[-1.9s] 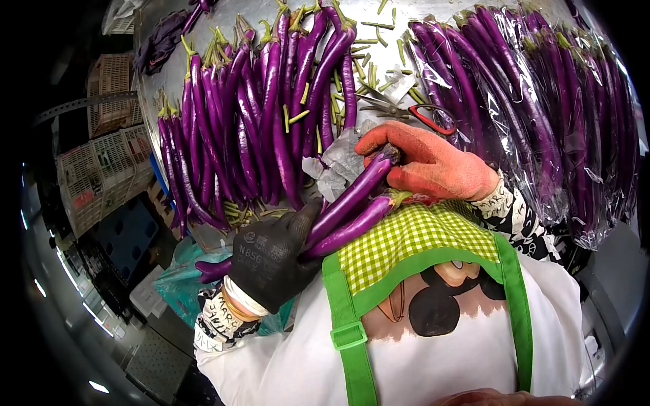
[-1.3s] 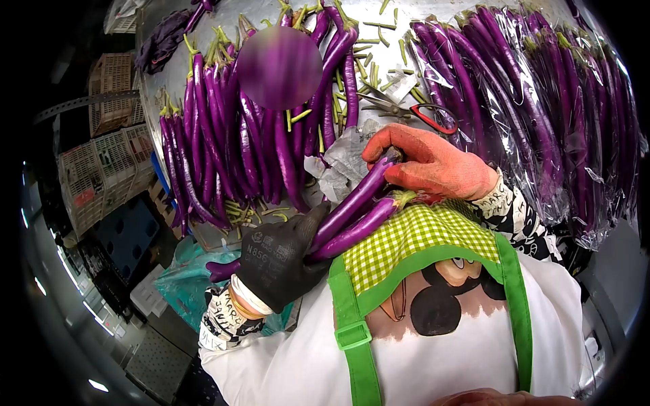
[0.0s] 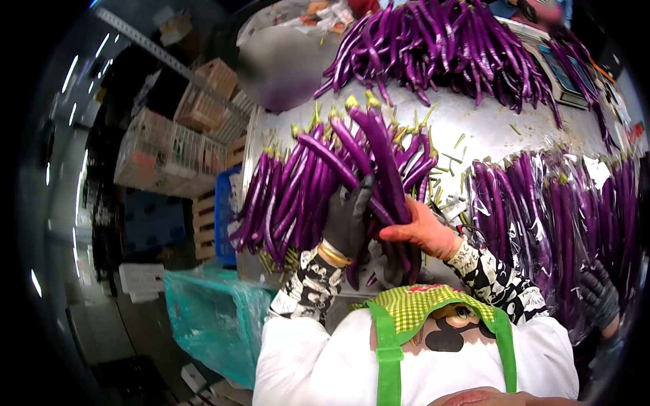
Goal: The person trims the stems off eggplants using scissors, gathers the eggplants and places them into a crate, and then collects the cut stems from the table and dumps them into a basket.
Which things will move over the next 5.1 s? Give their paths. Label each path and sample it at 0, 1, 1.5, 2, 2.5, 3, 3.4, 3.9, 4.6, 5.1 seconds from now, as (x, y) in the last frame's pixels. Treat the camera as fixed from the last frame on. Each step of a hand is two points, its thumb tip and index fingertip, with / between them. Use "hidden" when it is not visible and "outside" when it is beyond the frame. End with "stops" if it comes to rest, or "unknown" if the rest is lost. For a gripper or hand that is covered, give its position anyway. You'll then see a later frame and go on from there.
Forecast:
red-handled scissors: (443, 212) (443, 212) (443, 212) (443, 212) (456, 231) (469, 249) (498, 259) (523, 254) (531, 282) (562, 279)
pile of plastic-wrapped eggplants: (548, 228) (548, 228) (548, 228) (548, 228) (548, 228) (548, 228) (548, 228) (563, 245) (595, 247) (584, 248)
left hand: (373, 209)/(369, 177) (274, 203)/(263, 181) unknown
right hand: (383, 234)/(378, 201) (491, 30)/(495, 24) unknown

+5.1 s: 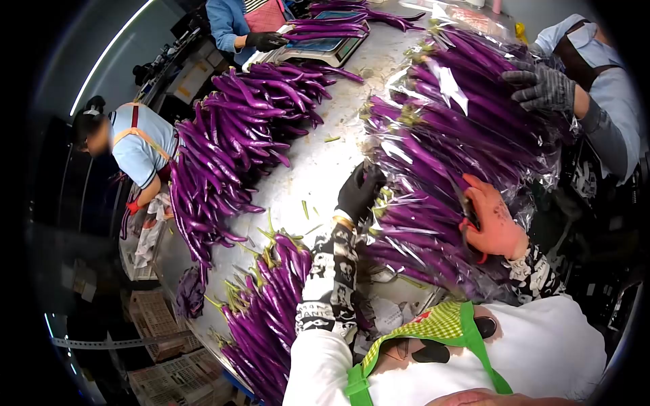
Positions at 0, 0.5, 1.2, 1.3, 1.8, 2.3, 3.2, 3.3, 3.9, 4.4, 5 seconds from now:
red-handled scissors: (467, 211) (502, 128) (463, 104) (469, 103) (473, 42) outside (402, 52) (402, 64) (405, 36) (419, 68) (330, 139)
pile of plastic-wrapped eggplants: (457, 162) (431, 159) (455, 173) (454, 173) (462, 167) (460, 153) (445, 161) (443, 164) (442, 157) (443, 172) (441, 182)
left hand: (374, 173)/(373, 166) (350, 103)/(349, 96) (361, 129)/(344, 113) (365, 151)/(340, 126) (454, 244)/(443, 199) (454, 241)/(446, 197) (454, 241)/(443, 200) (455, 242)/(444, 201) (444, 243)/(436, 204) (445, 252)/(433, 211) (319, 309)/(300, 303)
right hand: (468, 224)/(469, 193) (500, 148)/(498, 95) (463, 108)/(469, 94) (469, 103)/(473, 90) (433, 84)/(441, 68) (461, 9)/(466, 13) (389, 55)/(401, 51) (402, 68)/(406, 62) (400, 41)/(411, 39) (418, 71)/(424, 57) (316, 144)/(333, 139)

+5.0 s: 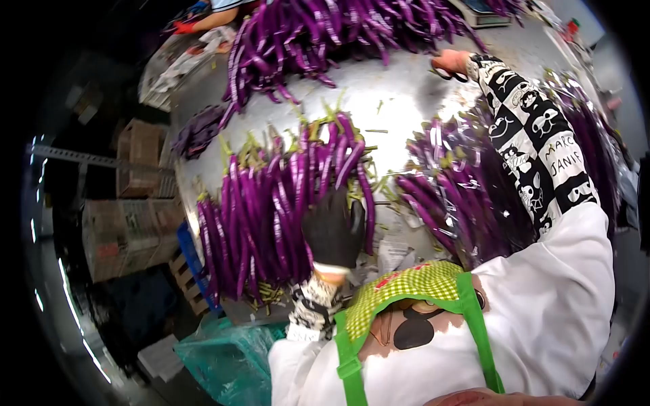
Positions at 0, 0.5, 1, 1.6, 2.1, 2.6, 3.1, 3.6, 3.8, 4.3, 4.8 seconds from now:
red-handled scissors: (444, 70) (381, 89) (390, 196) (356, 181) (349, 217) (315, 251) (379, 238) (386, 255) (384, 257) (387, 263) (383, 258)
bunch of purple eggplants: hidden hidden (326, 180) (292, 257) (298, 269) (300, 239) (267, 251) (285, 300) (282, 294) (279, 286) (279, 271)
left hand: (357, 205)/(343, 188) (347, 194)/(323, 172) (340, 186)/(314, 178) (277, 243)/(292, 215) (283, 260)/(299, 240) (293, 248)/(302, 236) (256, 260)/(258, 239) (285, 328)/(295, 302) (283, 321)/(291, 297) (280, 312)/(286, 281) (283, 298)/(280, 260)
right hand: (431, 64)/(446, 72) (356, 83)/(372, 95) (378, 211)/(381, 218) (369, 188)/(374, 174) (336, 243)/(340, 212) (307, 275)/(312, 247) (368, 257)/(361, 234) (379, 275)/(364, 245) (376, 279)/(367, 244) (377, 278)/(371, 259) (371, 277)/(370, 251)

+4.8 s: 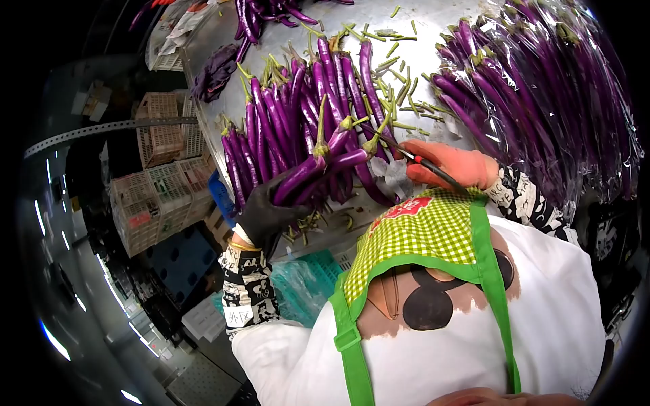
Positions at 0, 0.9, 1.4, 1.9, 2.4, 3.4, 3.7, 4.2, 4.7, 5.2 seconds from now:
red-handled scissors: (420, 161) (390, 156) (412, 113) (396, 96) (366, 68) stops
bunch of purple eggplants: (303, 183) (283, 170) (264, 131) (259, 117) (286, 103) hidden hidden hidden hidden hidden
bunch of purple eggplants: hidden hidden hidden hidden hidden hidden hidden (292, 127) (274, 160) (303, 151)
left hand: (307, 213)/(304, 172) (287, 183)/(285, 142) (277, 156)/(262, 125) (234, 123)/(248, 86) (244, 109)/(262, 75) (303, 135)/(268, 121) (305, 140)/(278, 133) (312, 140)/(278, 133) (256, 157)/(275, 131) (292, 158)/(313, 133)
right hand: (408, 176)/(405, 153) (391, 173)/(386, 153) (406, 124)/(417, 102) (351, 116)/(359, 84) (331, 144)/(332, 115) outside (337, 6)/(344, 2) (360, 104)/(371, 104) (326, 95)/(325, 95) (301, 100)/(300, 100)

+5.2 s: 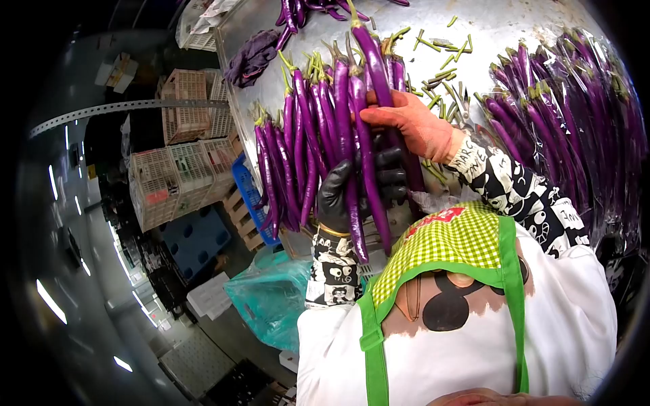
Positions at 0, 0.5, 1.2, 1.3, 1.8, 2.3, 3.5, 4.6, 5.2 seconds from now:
red-handled scissors: (463, 110) (463, 110) (463, 110) (463, 110) (463, 110) (463, 110) (463, 131) (449, 145) (434, 172)
bunch of purple eggplants: (355, 162) (367, 160) (352, 138) (338, 142) (305, 169) (306, 158) (313, 171) (315, 198) (324, 208)
left hand: (345, 169)/(366, 143) (365, 173)/(378, 152) (365, 163)/(368, 154) (363, 164)/(364, 159) (308, 166)/(319, 157) (302, 175)/(309, 165) (321, 188)/(326, 172) (329, 238)/(316, 202) (334, 254)/(325, 221)
right hand: (364, 111)/(359, 107) (382, 98)/(374, 98) (359, 160)/(347, 132) (348, 177)/(347, 141) (400, 126)/(434, 93) (404, 118)/(399, 92) (469, 160)/(478, 122) (454, 162)/(446, 127) (436, 187)/(428, 165)

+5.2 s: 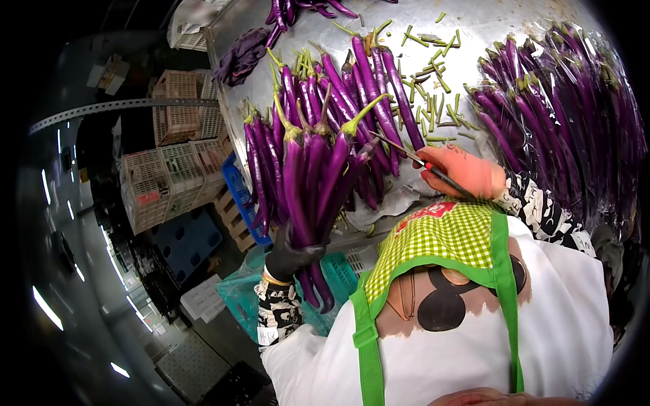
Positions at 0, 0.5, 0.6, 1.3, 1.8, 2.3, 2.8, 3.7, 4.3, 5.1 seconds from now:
red-handled scissors: (424, 163) (422, 163) (423, 164) (436, 165) (431, 165) (430, 165) (428, 166) (434, 159) (450, 106) (456, 104)
bunch of purple eggplants: (313, 203) (321, 202) (322, 203) (323, 205) (325, 205) (324, 207) (331, 205) (329, 208) (308, 171) (331, 90)
left hand: (324, 250)/(314, 216) (330, 257)/(322, 220) (330, 258)/(322, 220) (332, 255)/(319, 211) (332, 254)/(319, 209) (334, 250)/(319, 206) (336, 252)/(323, 206) (325, 247)/(315, 199) (316, 222)/(301, 192) (350, 112)/(339, 95)
right hand: (425, 180)/(417, 157) (423, 185)/(409, 172) (423, 187)/(410, 174) (438, 181)/(426, 158) (434, 183)/(421, 157) (433, 183)/(420, 164) (431, 182)/(415, 162) (436, 170)/(422, 152) (454, 129)/(459, 106) (355, 167)/(356, 104)

